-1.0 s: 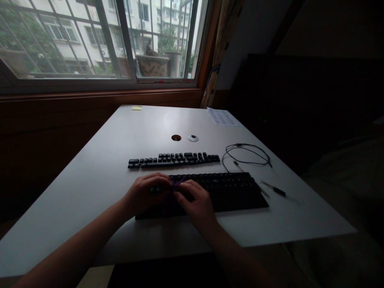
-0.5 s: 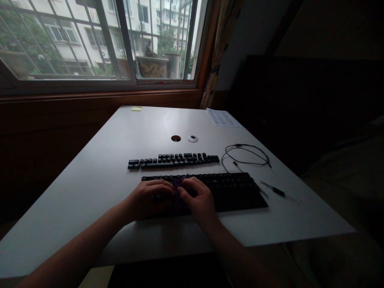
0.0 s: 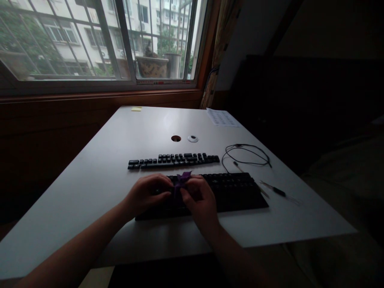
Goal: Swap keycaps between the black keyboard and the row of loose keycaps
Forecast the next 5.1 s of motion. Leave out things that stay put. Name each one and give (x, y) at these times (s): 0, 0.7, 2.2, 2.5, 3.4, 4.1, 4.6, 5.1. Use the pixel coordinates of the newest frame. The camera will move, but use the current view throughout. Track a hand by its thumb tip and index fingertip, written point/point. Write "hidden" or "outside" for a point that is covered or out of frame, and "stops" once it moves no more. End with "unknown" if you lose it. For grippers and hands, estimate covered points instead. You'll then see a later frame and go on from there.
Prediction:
purple cleaning cloth: (181, 182) (179, 185) (181, 190) (178, 199) (182, 193) (243, 160) (247, 165) (248, 166)
left hand: (170, 195)/(171, 189) (172, 200)/(173, 195) (165, 193)/(165, 185) (166, 193)/(166, 185) (164, 188)/(169, 183) (167, 187)/(169, 182) (172, 197)/(176, 194) (174, 197)/(174, 199)
right hand: (182, 190)/(185, 186) (182, 187)/(183, 186) (188, 190)/(188, 179) (179, 199)/(171, 187) (187, 191)/(183, 180) (257, 156)/(255, 149) (258, 160)/(258, 157) (259, 161)/(259, 158)

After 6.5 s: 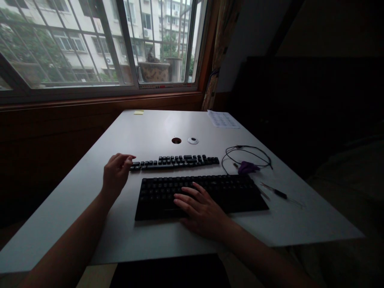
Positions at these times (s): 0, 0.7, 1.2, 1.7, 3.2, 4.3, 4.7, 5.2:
black keycap: (161, 158) (161, 158) (161, 158) (160, 158) (175, 175) (172, 177) (172, 179) (177, 186)
left hand: (131, 158)/(135, 160) (139, 159)/(140, 160) (157, 156)/(158, 154) (161, 159)/(160, 158) (172, 184)/(175, 179) (172, 184)/(174, 179) (172, 185)/(172, 180) (177, 192)/(179, 188)
right hand: (183, 219)/(175, 203) (183, 216)/(175, 208) (185, 217)/(176, 205) (185, 218)/(176, 205) (186, 216)/(176, 206) (187, 216)/(177, 206) (186, 216)/(177, 206) (200, 200)/(193, 195)

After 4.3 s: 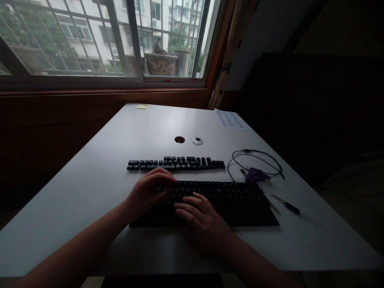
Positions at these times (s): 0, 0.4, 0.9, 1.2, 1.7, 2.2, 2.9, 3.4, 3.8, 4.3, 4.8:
black keycap: (173, 186) (173, 187) (178, 194) (182, 202) (181, 203) hidden hidden hidden hidden hidden hidden
left hand: (172, 190)/(175, 185) (172, 191)/(173, 185) (177, 199)/(179, 195) (179, 205)/(181, 201) (179, 205)/(180, 202) (180, 206)/(180, 201) (180, 206)/(181, 201) (176, 206)/(179, 198) (172, 203)/(173, 196) (150, 165)/(148, 171) (136, 189)/(139, 177)
right hand: (186, 225)/(176, 213) (185, 225)/(176, 213) (202, 209)/(195, 205) (206, 204)/(201, 201) (203, 206)/(196, 203) (197, 208)/(189, 204) (196, 210)/(186, 205) (194, 212)/(181, 202) (193, 211)/(181, 202) (188, 219)/(183, 203) (187, 221)/(177, 209)

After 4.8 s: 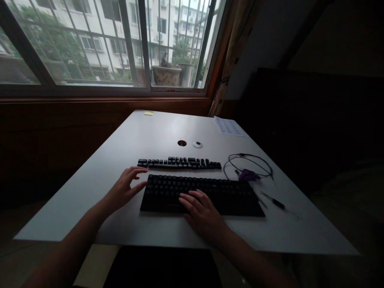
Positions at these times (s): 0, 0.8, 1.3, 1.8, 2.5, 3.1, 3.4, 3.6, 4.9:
left hand: (146, 182)/(148, 172) (148, 208)/(146, 184) (148, 209)/(148, 187) (148, 209)/(148, 187) (147, 209)/(147, 187) (146, 210)/(146, 187) (145, 209)/(145, 187) (142, 192)/(143, 181) (168, 158)/(167, 158)
right hand: (188, 212)/(179, 200) (190, 211)/(182, 198) (191, 211)/(180, 201) (190, 212)/(183, 196) (189, 216)/(183, 198) (189, 217)/(183, 199) (189, 219)/(183, 201) (191, 219)/(186, 206) (207, 209)/(203, 202)

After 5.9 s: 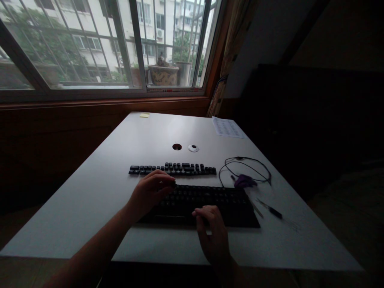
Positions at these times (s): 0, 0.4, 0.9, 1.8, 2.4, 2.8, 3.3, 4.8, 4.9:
black keycap: (174, 186) (172, 190) (177, 203) hidden hidden hidden hidden hidden hidden
left hand: (172, 189)/(173, 182) (171, 193)/(173, 191) (175, 207)/(178, 204) (175, 206)/(178, 204) (179, 205)/(181, 206) (163, 204)/(166, 192) (140, 220)/(141, 193) stops
right hand: (201, 218)/(196, 213) (200, 218)/(195, 213) (201, 218)/(195, 213) (198, 218)/(194, 211) (198, 218)/(193, 212) (186, 220)/(183, 207) (178, 225)/(178, 203) (183, 226)/(179, 208) (183, 226)/(179, 208)

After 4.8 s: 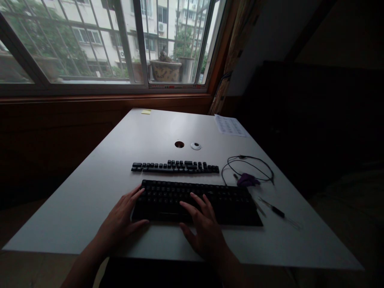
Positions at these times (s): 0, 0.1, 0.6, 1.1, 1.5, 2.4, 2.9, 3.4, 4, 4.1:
black keycap: (169, 162) (169, 162) (169, 162) (169, 162) (169, 162) (169, 162) (169, 162) (168, 160) (163, 158) (161, 158)
left hand: (144, 217)/(144, 190) (144, 217)/(144, 190) (144, 217)/(144, 191) (134, 222)/(135, 202) (134, 222)/(139, 211) (136, 222)/(139, 212) (150, 167)/(152, 167) (169, 161)/(169, 161) (163, 158)/(163, 159) (162, 158)/(163, 158)
right hand: (186, 224)/(183, 206) (186, 223)/(183, 206) (187, 222)/(183, 208) (184, 223)/(183, 206) (186, 220)/(182, 204) (187, 219)/(179, 205) (187, 221)/(182, 206) (191, 220)/(185, 206) (193, 217)/(188, 204) (195, 215)/(192, 201)

